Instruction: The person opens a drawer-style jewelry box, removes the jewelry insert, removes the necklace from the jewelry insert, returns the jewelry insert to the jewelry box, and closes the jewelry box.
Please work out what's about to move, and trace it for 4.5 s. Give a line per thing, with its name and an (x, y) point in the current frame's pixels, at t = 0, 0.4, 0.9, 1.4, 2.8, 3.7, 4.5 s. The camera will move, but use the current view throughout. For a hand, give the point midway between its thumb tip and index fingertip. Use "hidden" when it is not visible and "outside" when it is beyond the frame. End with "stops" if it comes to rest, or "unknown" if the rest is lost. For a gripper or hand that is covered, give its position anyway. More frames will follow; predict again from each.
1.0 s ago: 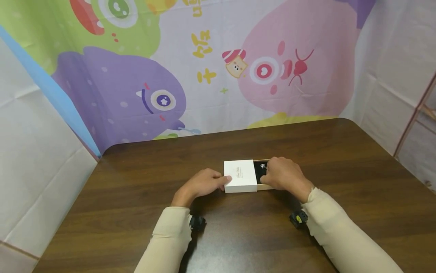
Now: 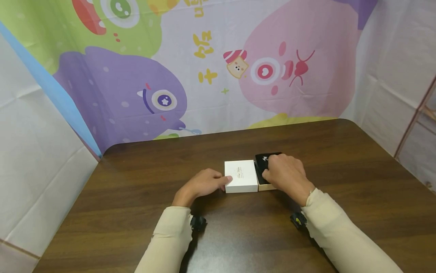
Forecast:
black foam jewelry insert: (265, 167) (265, 163) (263, 158) (255, 157) (252, 151) (252, 143) (249, 143)
silver pendant necklace: (266, 159) (265, 156) (262, 153) (257, 154) (251, 149) (256, 142) (252, 143)
right hand: (269, 172) (268, 168) (264, 164) (255, 163) (253, 155) (257, 149) (257, 148)

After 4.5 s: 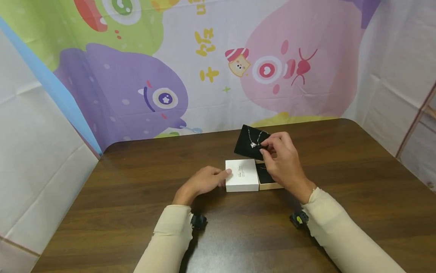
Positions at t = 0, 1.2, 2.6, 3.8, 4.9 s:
black foam jewelry insert: (251, 143) (248, 145) (246, 149) (244, 151) (243, 153)
silver pendant necklace: (253, 142) (249, 148) (247, 155) (244, 156) (242, 155)
left hand: (224, 176) (220, 157) (238, 162) stops
right hand: (259, 147) (258, 143) (255, 148) (252, 151) (250, 154)

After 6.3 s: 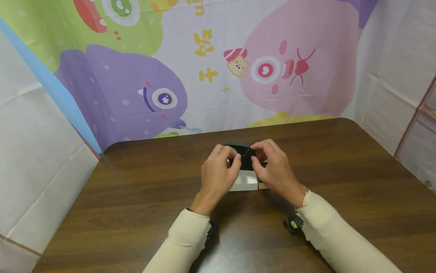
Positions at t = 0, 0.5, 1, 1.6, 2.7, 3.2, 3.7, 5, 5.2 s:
black foam jewelry insert: (242, 157) (243, 159) (243, 160) (242, 166) (239, 173) stops
silver pendant necklace: (242, 154) (242, 154) (241, 153) (239, 152) (238, 154) (237, 155) (236, 155) (229, 152) (229, 151)
left hand: (234, 156) (234, 154) (232, 153) (230, 150) (231, 149) (229, 149) (228, 148) (221, 144) (220, 143)
right hand: (249, 153) (248, 155) (248, 155) (247, 156) (243, 160) (243, 162) (242, 162) (246, 160) (248, 159)

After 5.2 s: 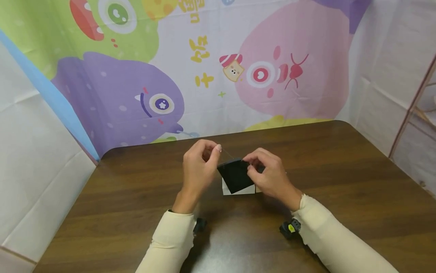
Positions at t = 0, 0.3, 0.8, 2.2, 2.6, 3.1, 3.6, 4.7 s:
black foam jewelry insert: (236, 176) (238, 175) (240, 172) (244, 174) (245, 175) (248, 179) (251, 180) (254, 176)
silver pendant necklace: (225, 155) (225, 153) (220, 153) (219, 152) (219, 152) (221, 158) (221, 158) (206, 163)
left hand: (217, 147) (216, 146) (212, 143) (210, 143) (208, 142) (207, 143) (208, 142) (200, 139)
right hand: (244, 162) (246, 161) (248, 160) (252, 160) (253, 159) (254, 162) (256, 161) (259, 160)

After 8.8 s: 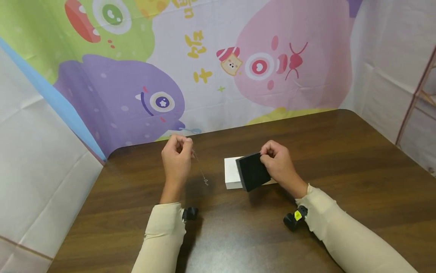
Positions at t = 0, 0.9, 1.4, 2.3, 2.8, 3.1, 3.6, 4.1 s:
silver pendant necklace: (201, 168) (203, 174) stops
left hand: (188, 143) (190, 145) (192, 147) (197, 151) (199, 152) (200, 154) stops

